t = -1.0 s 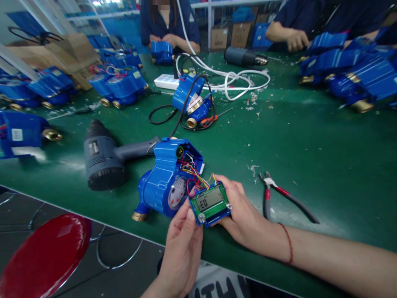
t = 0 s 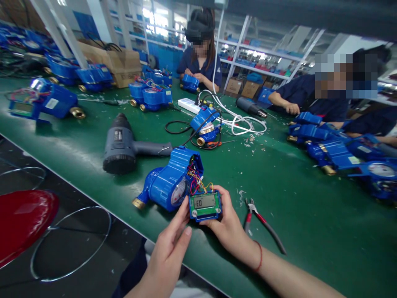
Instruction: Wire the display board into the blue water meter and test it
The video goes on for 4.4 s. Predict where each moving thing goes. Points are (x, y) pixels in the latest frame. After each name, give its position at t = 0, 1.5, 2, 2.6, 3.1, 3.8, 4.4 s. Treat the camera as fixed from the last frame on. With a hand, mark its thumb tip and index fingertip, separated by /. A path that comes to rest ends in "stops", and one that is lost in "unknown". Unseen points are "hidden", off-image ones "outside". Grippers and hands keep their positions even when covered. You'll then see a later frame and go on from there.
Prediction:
left hand: (191, 224)/(188, 199) (190, 205)/(199, 191) (186, 202)/(196, 191) (183, 201)/(191, 199) (188, 202)/(185, 204) (188, 201)/(197, 202) (188, 230)/(190, 204)
right hand: (200, 219)/(210, 190) (201, 221)/(209, 191) (199, 226)/(208, 191) (197, 230)/(208, 192) (204, 223)/(211, 190) (201, 225)/(209, 190) (203, 221)/(211, 189)

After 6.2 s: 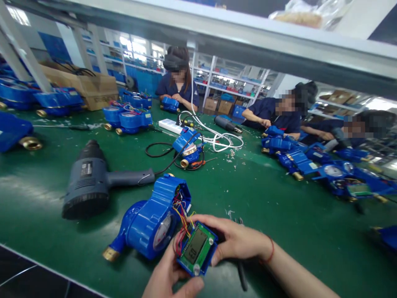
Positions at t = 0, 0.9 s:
LCD display board in blue frame: (197, 249) (203, 239)
orange-handled screwdriver: (202, 162) (224, 167)
right hand: (214, 280)/(190, 223) (220, 159)/(221, 156)

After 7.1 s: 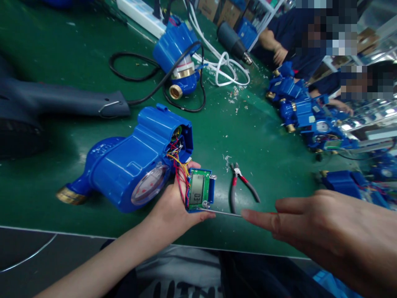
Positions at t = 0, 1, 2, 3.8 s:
orange-handled screwdriver: (254, 217) (251, 207) (247, 210) hidden
right hand: (289, 219)/(245, 216) (264, 214)/(236, 208) (258, 218)/(233, 207) unknown

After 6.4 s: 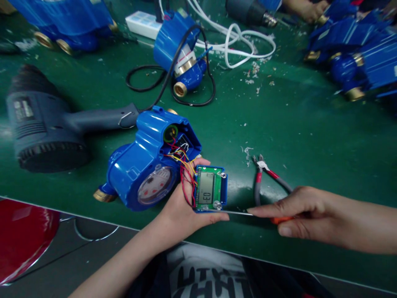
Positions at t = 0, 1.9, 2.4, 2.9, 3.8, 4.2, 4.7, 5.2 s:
LCD display board in blue frame: (210, 189) (208, 187) (209, 186) (208, 187) (207, 183) (204, 180) (201, 179) (204, 176)
orange-handled screwdriver: (264, 216) (260, 209) (258, 207) (257, 207) (257, 202) (257, 199) (247, 198) (250, 197)
open blue water meter with wires: (151, 161) (151, 161) (151, 161) (151, 161) (150, 158) (147, 154) stops
left hand: (231, 217)/(209, 166) (230, 209)/(203, 163) (230, 208)/(204, 164) (231, 210)/(205, 164) (231, 205)/(203, 161) (223, 206)/(197, 151) (225, 205)/(200, 155) (226, 202)/(199, 154)
right hand: (272, 232)/(245, 214) (298, 207)/(245, 202) (280, 214)/(241, 203) (269, 221)/(237, 202) unknown

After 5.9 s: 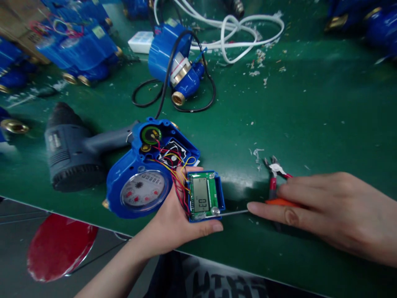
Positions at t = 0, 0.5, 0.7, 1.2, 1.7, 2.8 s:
orange-handled screwdriver: (261, 208) (259, 214) (255, 215) (255, 212) hidden (262, 221)
right hand: (297, 214)/(248, 203) (289, 218)/(248, 205) (280, 225)/(245, 209) (279, 218)/(243, 206) unknown

